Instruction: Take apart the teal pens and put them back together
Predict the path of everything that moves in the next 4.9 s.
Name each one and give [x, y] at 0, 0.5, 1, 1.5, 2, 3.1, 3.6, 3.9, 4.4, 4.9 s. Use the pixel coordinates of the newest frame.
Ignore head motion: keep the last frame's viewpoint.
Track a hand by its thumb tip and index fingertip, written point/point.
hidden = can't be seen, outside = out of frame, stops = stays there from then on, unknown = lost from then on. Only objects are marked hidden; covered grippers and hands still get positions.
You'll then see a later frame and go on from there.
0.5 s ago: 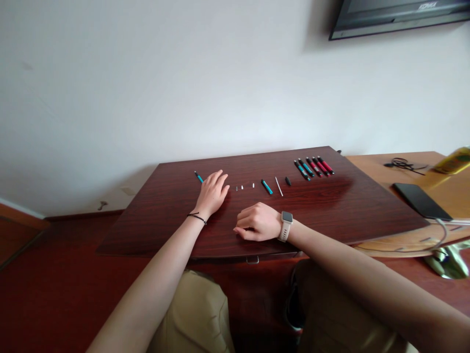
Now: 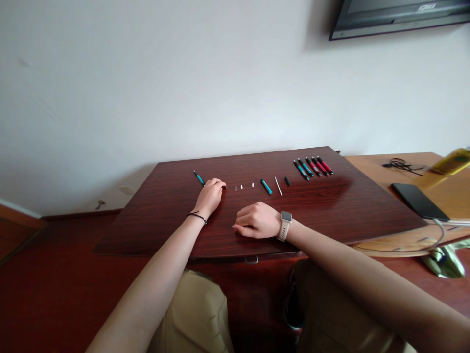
small teal pen cap: [220, 187] [220, 187] [231, 183] [244, 183] [245, 185] [218, 193] [220, 194] [231, 196] stops
left hand: [221, 188]/[228, 188] [220, 186]/[223, 187] [234, 179]/[227, 182] [245, 182]/[241, 184] [245, 186]/[240, 185] [220, 196]/[219, 193] [221, 196]/[221, 195] [231, 199]/[233, 199] [231, 198]/[234, 197] [229, 187]/[231, 184]
right hand: [234, 229]/[246, 232] [237, 225]/[247, 229] [244, 194]/[241, 188] [243, 189]/[245, 186] [245, 190]/[244, 188] [252, 192]/[250, 193] [251, 192]/[250, 194] [250, 193]/[248, 195] stops

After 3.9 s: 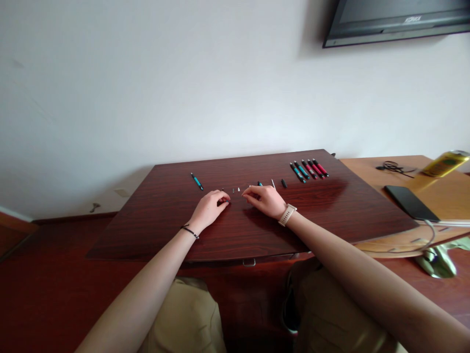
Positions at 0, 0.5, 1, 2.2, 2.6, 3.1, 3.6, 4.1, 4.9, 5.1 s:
small dark pen tip: hidden hidden hidden [225, 189] [222, 192] [220, 192] [220, 192] [217, 181] [238, 184] [242, 186]
black pen grip section: [283, 183] [283, 183] [283, 183] [283, 183] [283, 183] [283, 182] [283, 182] [279, 172] [259, 179] [253, 181]
left hand: [227, 203]/[230, 203] [228, 202]/[230, 201] [225, 191]/[227, 188] [225, 189]/[227, 189] [221, 192]/[223, 192] [219, 191]/[221, 193] [219, 191]/[219, 193] [217, 182]/[219, 182] [237, 187]/[237, 184] [241, 189]/[241, 188]
right hand: [245, 197]/[244, 199] [245, 198]/[244, 200] [244, 199]/[243, 201] [247, 196]/[246, 198] [271, 178]/[268, 172] [276, 182]/[273, 178] [281, 182]/[280, 181] [281, 174]/[277, 172] [258, 178]/[259, 185] [254, 180]/[255, 188]

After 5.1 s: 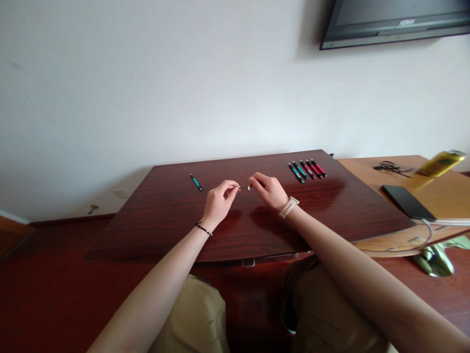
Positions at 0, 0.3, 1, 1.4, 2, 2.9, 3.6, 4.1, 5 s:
black pen grip section: [250, 181] [251, 180] [246, 180] [243, 184] [242, 185] [242, 186] stops
right hand: [251, 180]/[252, 188] [254, 176]/[253, 181] [252, 177]/[253, 179] [246, 184]/[244, 184] [245, 187]/[243, 185] [245, 188]/[245, 185] [244, 188]/[246, 190] [245, 184]/[249, 195] [243, 189]/[246, 192]

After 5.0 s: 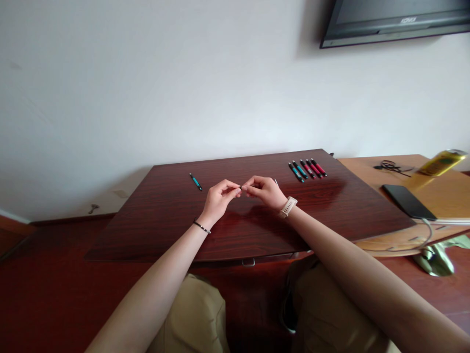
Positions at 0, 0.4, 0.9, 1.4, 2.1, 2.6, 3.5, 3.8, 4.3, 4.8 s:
black pen grip section: [244, 188] [240, 191] [253, 176] [278, 177] stops
left hand: [241, 191]/[238, 191] [239, 190]/[237, 189] [237, 191]/[238, 186] [233, 191]/[235, 190] [228, 189]/[231, 183] [231, 191]/[234, 193] [230, 200]/[231, 197] [227, 199]/[229, 203] [219, 200]/[221, 202] [215, 198]/[218, 199]
right hand: [243, 188]/[245, 191] [241, 195]/[241, 196] [253, 181]/[254, 181] [276, 182]/[278, 180] [274, 184]/[277, 186] stops

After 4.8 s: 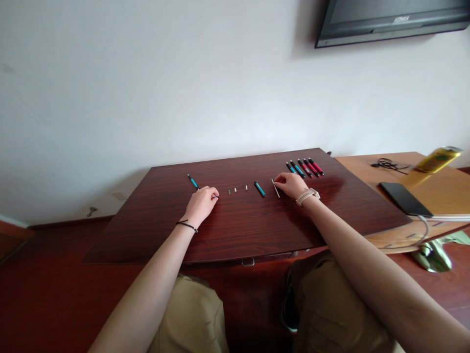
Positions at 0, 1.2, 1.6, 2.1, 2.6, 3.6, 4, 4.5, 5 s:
left hand: [215, 198]/[218, 199] [228, 194]/[226, 183] [230, 191]/[233, 190] [230, 190]/[231, 194] [225, 190]/[230, 189] [231, 186]/[230, 187] stops

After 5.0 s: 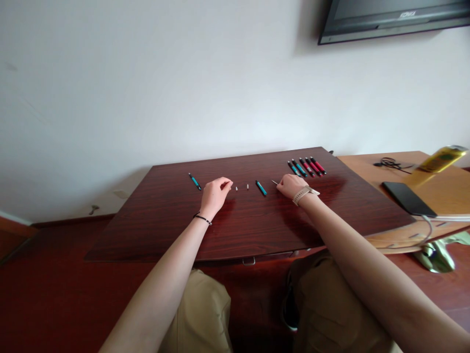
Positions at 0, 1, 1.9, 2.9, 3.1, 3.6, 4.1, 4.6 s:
white ink refill: [278, 184] [270, 175] [262, 177] [260, 174] [261, 173] [255, 175] stops
small metal spring: [232, 182] [233, 184] [238, 185] [242, 186] [246, 188] [248, 186] [245, 184] [246, 183]
left hand: [231, 183]/[232, 186] [228, 183]/[233, 184] [234, 186]/[239, 187] [240, 190]/[243, 187] [245, 193]/[248, 191] [253, 188]/[254, 195] [249, 185]/[250, 189] [247, 185]/[248, 189]
right hand: [280, 185]/[281, 190] [272, 177]/[264, 167] [257, 175]/[259, 182] [259, 173]/[252, 173] [260, 170]/[255, 174] [257, 169]/[253, 176] [255, 174]/[252, 180] [258, 171]/[254, 177]

